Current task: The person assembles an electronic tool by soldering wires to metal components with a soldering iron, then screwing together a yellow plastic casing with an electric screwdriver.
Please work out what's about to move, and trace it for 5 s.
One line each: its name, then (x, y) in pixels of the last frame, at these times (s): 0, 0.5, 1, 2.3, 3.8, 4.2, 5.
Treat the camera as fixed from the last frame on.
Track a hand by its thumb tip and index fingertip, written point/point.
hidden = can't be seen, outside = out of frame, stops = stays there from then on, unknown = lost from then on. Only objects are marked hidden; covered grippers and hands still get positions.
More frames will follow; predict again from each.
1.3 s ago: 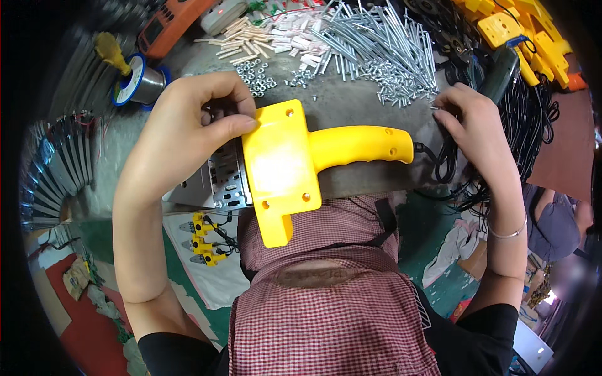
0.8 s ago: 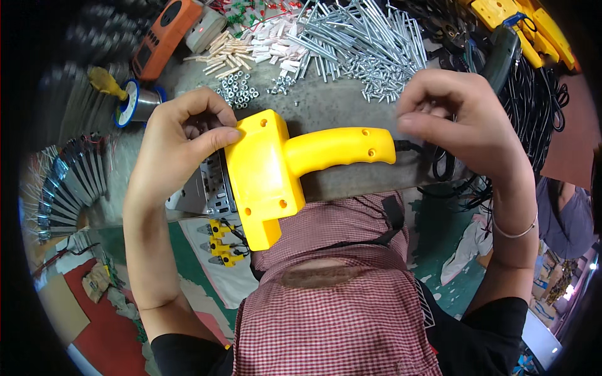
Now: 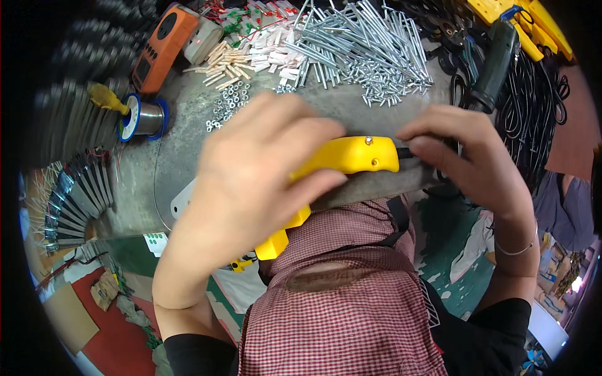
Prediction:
yellow plastic-cased electric tool: (287, 171) (301, 166) (293, 181) (289, 180) (284, 178) stops
left hand: (319, 172)/(333, 130) (348, 187)/(361, 146) (332, 197)/(348, 157) (353, 202)/(374, 150) (354, 159)/(353, 114) (292, 50)/(296, 38) (300, 76)/(303, 55)
right hand: (415, 147)/(408, 136) (397, 178)/(397, 162) (385, 196)/(399, 186) (378, 199)/(385, 177) (374, 160)/(388, 151) (384, 163)/(393, 141) (374, 70)/(374, 53)

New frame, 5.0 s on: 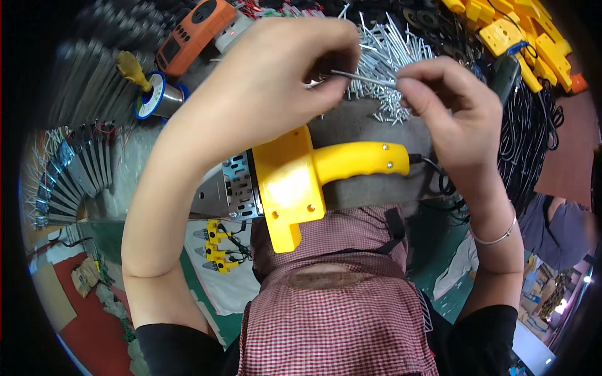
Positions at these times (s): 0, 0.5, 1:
long silver screw: (364, 79) (370, 140) (353, 201)
left hand: (335, 85)/(343, 66) (264, 73)/(275, 69) (354, 127)/(375, 105)
right hand: (401, 90)/(402, 75) (415, 159)/(414, 137) (391, 212)/(387, 205)

